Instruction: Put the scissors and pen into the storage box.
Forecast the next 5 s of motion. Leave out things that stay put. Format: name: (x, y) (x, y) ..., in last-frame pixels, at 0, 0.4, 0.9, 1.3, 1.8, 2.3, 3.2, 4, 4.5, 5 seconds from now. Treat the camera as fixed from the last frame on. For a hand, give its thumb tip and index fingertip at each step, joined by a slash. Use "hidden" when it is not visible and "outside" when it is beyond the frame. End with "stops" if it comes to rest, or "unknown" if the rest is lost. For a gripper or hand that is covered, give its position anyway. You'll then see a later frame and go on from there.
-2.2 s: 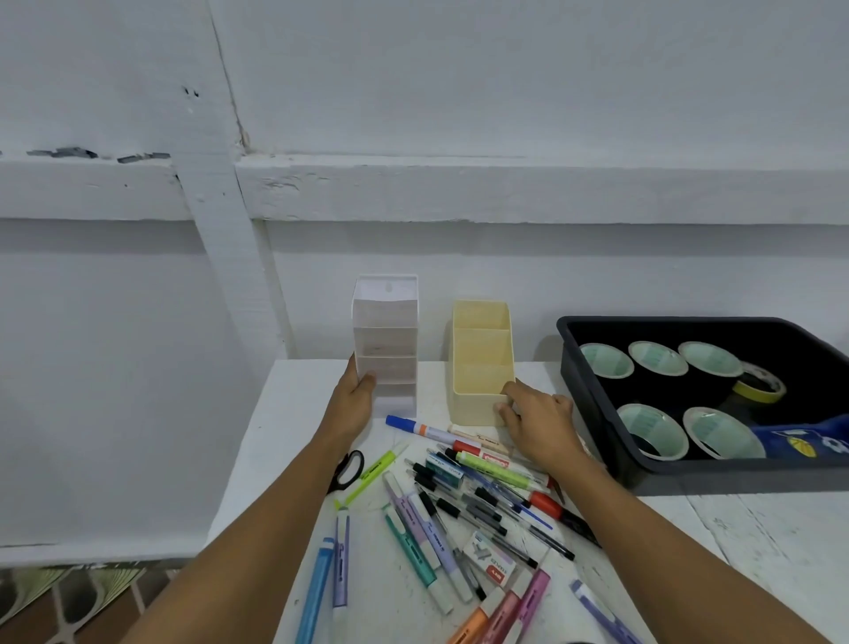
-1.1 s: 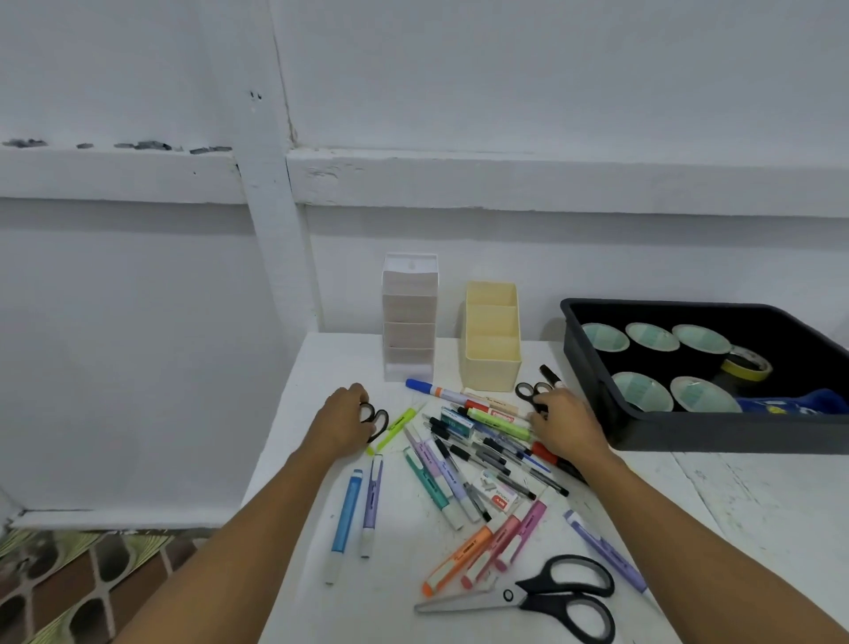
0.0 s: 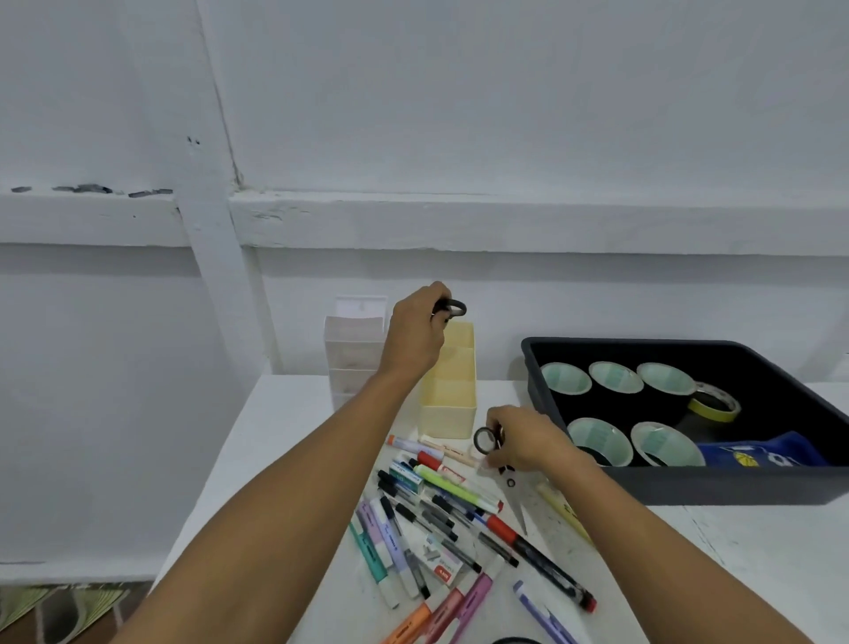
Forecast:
small black-handled scissors: (446, 312) (443, 335) stops
small black-handled scissors: (503, 462) (514, 371) (477, 291) (441, 331) (456, 338) (443, 333) stops
left hand: (439, 311)/(446, 307) (432, 333)/(440, 331) (430, 349)/(425, 319) (421, 359)/(422, 346) (420, 364)/(423, 355) (424, 371)/(426, 361) (424, 372)/(426, 359) (423, 376)/(421, 366) (424, 436)/(423, 418) (425, 484)/(428, 468)
right hand: (486, 461)/(495, 439) (516, 357)/(516, 355) (488, 287)/(482, 279) (451, 325)/(437, 324) (481, 340)/(467, 318) (457, 325)/(451, 324) (468, 332)/(449, 328) (487, 333)/(467, 324) (500, 473)/(491, 472) outside/(505, 621)

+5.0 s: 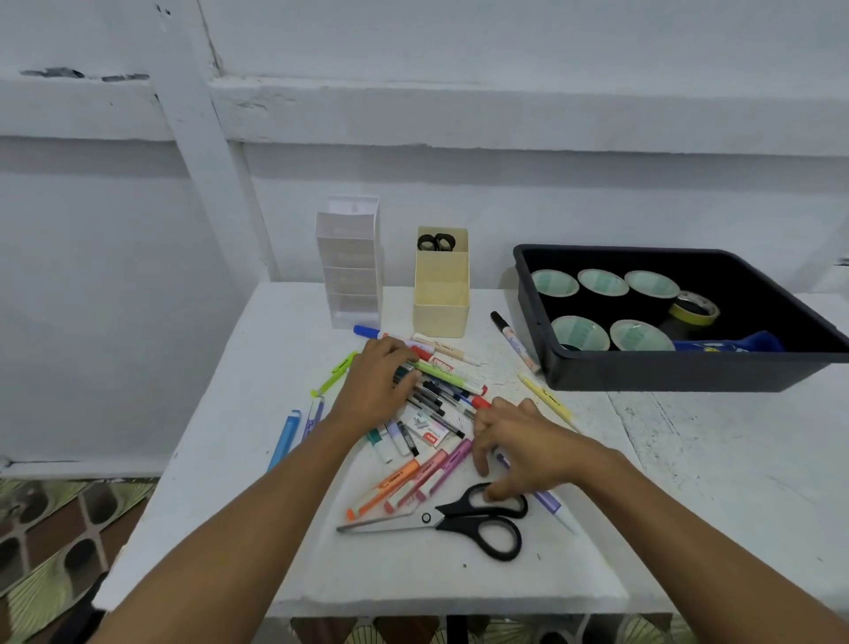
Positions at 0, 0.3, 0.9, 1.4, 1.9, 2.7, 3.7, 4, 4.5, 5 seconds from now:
large black-handled scissors: (444, 519) (450, 476) (459, 335) (478, 153) (435, 222) stops
thin blue paintbrush: hidden hidden hidden hidden hidden hidden (451, 380) (456, 345) (447, 300) (457, 275)
left hand: (416, 369)/(419, 356) (414, 365)/(415, 355) (452, 343)/(454, 334) (427, 301)/(428, 300) (415, 311)/(423, 313) (415, 309)/(422, 313) (429, 372)/(437, 364) (430, 352)/(439, 353) (409, 282)/(413, 281) (456, 260)/(459, 259)
right hand: (477, 497)/(482, 471) (478, 441)/(482, 431) (486, 300)/(490, 289) (513, 130)/(515, 121) (450, 214)/(449, 214) (475, 253)/(466, 247) (499, 389)/(486, 383) (485, 329)/(480, 328) (489, 322)/(488, 321) (456, 280)/(458, 278)

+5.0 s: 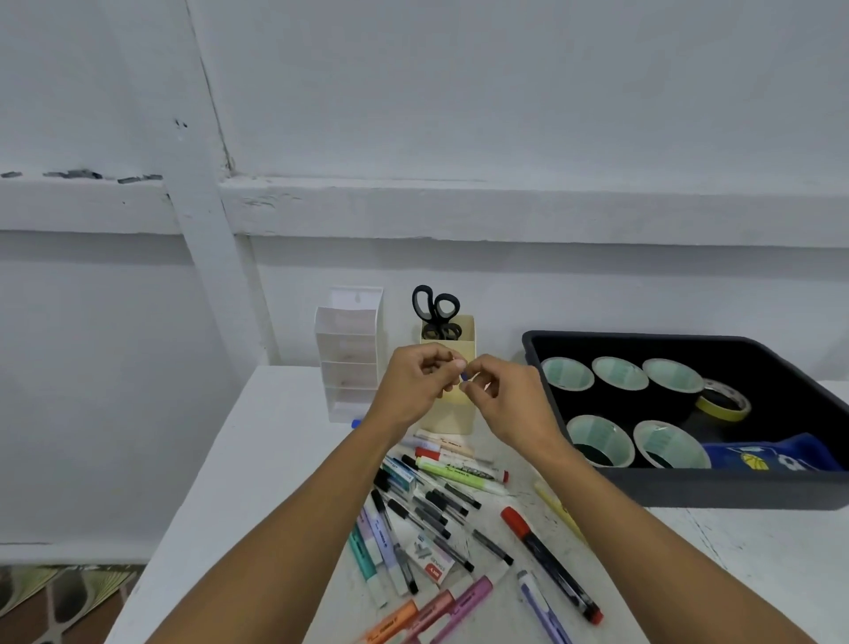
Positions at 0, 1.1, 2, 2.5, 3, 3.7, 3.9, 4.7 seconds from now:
thin blue paintbrush: (463, 378) (474, 332) stops
white marker with red cap: (460, 463) (460, 463) (460, 463) (460, 463) (463, 431) (433, 425) (427, 406) (456, 352)
black marker with red cap: (552, 564) (552, 564) (552, 564) (552, 564) (552, 564) (522, 508) (503, 438) (475, 352)
left hand: (461, 362)/(465, 360) (442, 393)/(421, 363) (437, 395)/(424, 372) (388, 443)/(395, 431) (421, 439)/(414, 424) (433, 414)/(432, 406) (433, 391)/(428, 377) (458, 365)/(463, 348)
right hand: (462, 382)/(464, 379) (475, 330)/(471, 330) (472, 388)/(470, 375) (499, 464)/(488, 442) (495, 461)/(492, 442) (499, 473)/(495, 455) (494, 412)/(495, 396) (472, 360)/(470, 347)

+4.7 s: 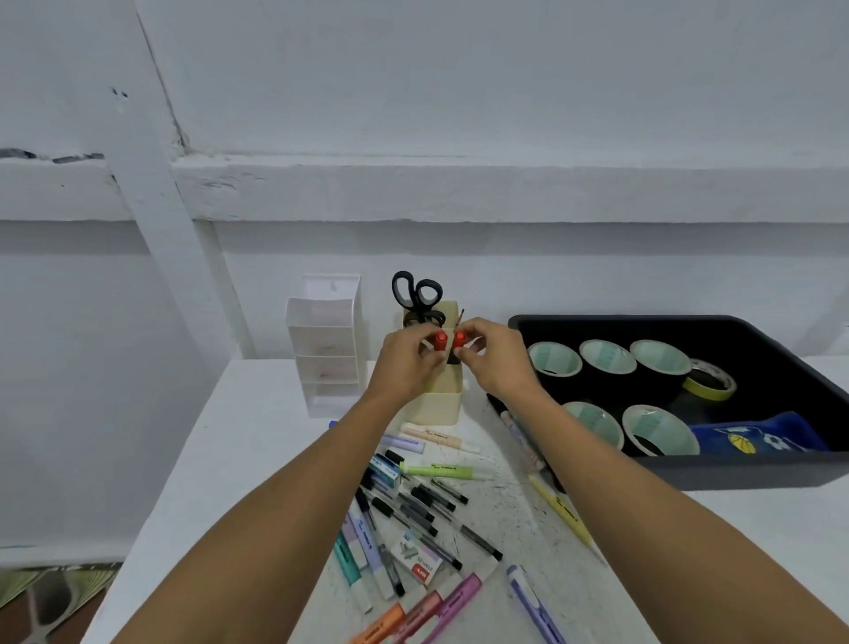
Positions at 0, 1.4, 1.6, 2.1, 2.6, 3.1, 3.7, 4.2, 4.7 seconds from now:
marker with blue cap: (385, 438) (379, 443) (384, 433) (402, 325) (407, 342) (422, 346) (408, 350) stops
marker with black cap: (521, 440) (467, 410) (471, 402) (431, 329) (430, 341) (434, 347) stops
left hand: (442, 355)/(447, 337) (341, 439)/(362, 429) (358, 427)/(369, 412) (403, 332)/(403, 309) (401, 353)/(412, 334) (417, 356)/(423, 342) (413, 376)/(409, 336) (384, 423)/(390, 402) (381, 488)/(382, 459)
right hand: (457, 350)/(454, 336) (472, 413)/(466, 395) (468, 400)/(467, 388) (447, 308)/(446, 290) (432, 337)/(427, 320) (449, 356)/(441, 326) (461, 367)/(454, 326) (460, 437)/(449, 418) (495, 598)/(484, 536)

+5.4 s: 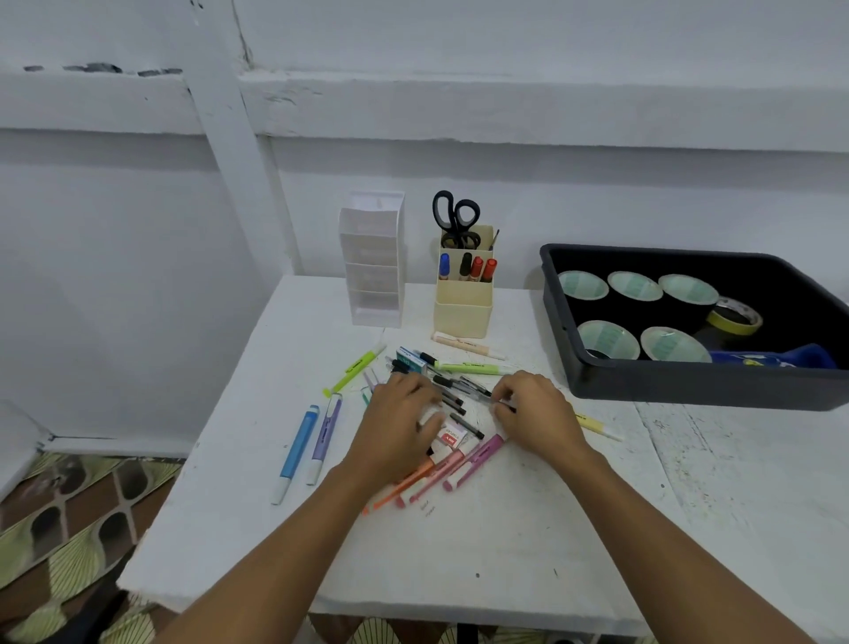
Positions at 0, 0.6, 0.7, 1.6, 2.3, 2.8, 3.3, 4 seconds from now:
black ballpoint pen: (488, 397) (446, 352) (434, 346) (414, 320) (466, 261) (473, 281) (487, 283) (484, 291)
black ballpoint pen: (470, 385) (470, 385) (470, 385) (474, 347) (499, 265) (498, 286) (497, 282) (491, 290)
left hand: (444, 409)/(443, 395) (426, 329)/(431, 322) (418, 323)/(420, 311) (405, 296)/(408, 285) (468, 260)/(471, 253) (476, 295)/(481, 283) (485, 299)/(491, 290) (439, 311)/(440, 305)
right hand: (496, 401)/(492, 399) (484, 372)/(480, 372) (486, 386)/(479, 380) (493, 352)/(481, 358) (496, 272)/(500, 265) (492, 293)/(492, 287) (498, 293)/(495, 284) (477, 359)/(472, 357)

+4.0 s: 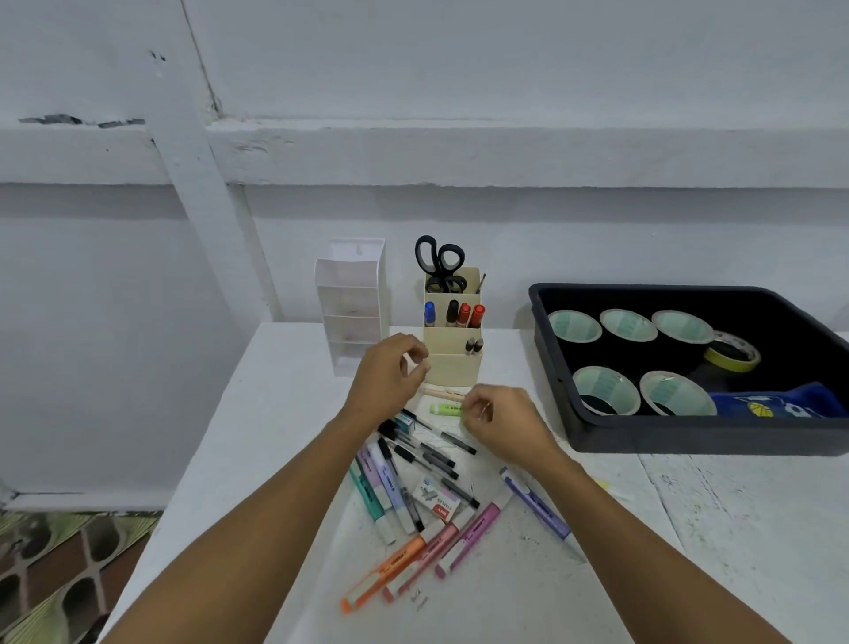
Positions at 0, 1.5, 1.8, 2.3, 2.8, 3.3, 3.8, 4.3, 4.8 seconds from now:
black ballpoint pen: (427, 457) (408, 385) (413, 361) (426, 319) (452, 330) (460, 341) (464, 345) (456, 345) (456, 345)
black ballpoint pen: (430, 449) (465, 387) (483, 337) (468, 294) (467, 329) (472, 341) (472, 345) (465, 345) (465, 345)
left hand: (425, 365)/(426, 359) (389, 344)/(399, 341) (403, 320)/(413, 316) (423, 286)/(430, 283) (450, 329)/(459, 321) (456, 345)/(467, 331) (455, 346)/(461, 339) (412, 367)/(419, 360) (400, 444)/(403, 440)
right hand: (468, 415)/(463, 413) (469, 399)/(464, 402) (473, 344)/(483, 308) (466, 294)/(469, 291) (458, 339)/(460, 336) (463, 349)/(463, 337) (467, 352)/(465, 329) (452, 415)/(443, 410) (476, 437)/(464, 438)

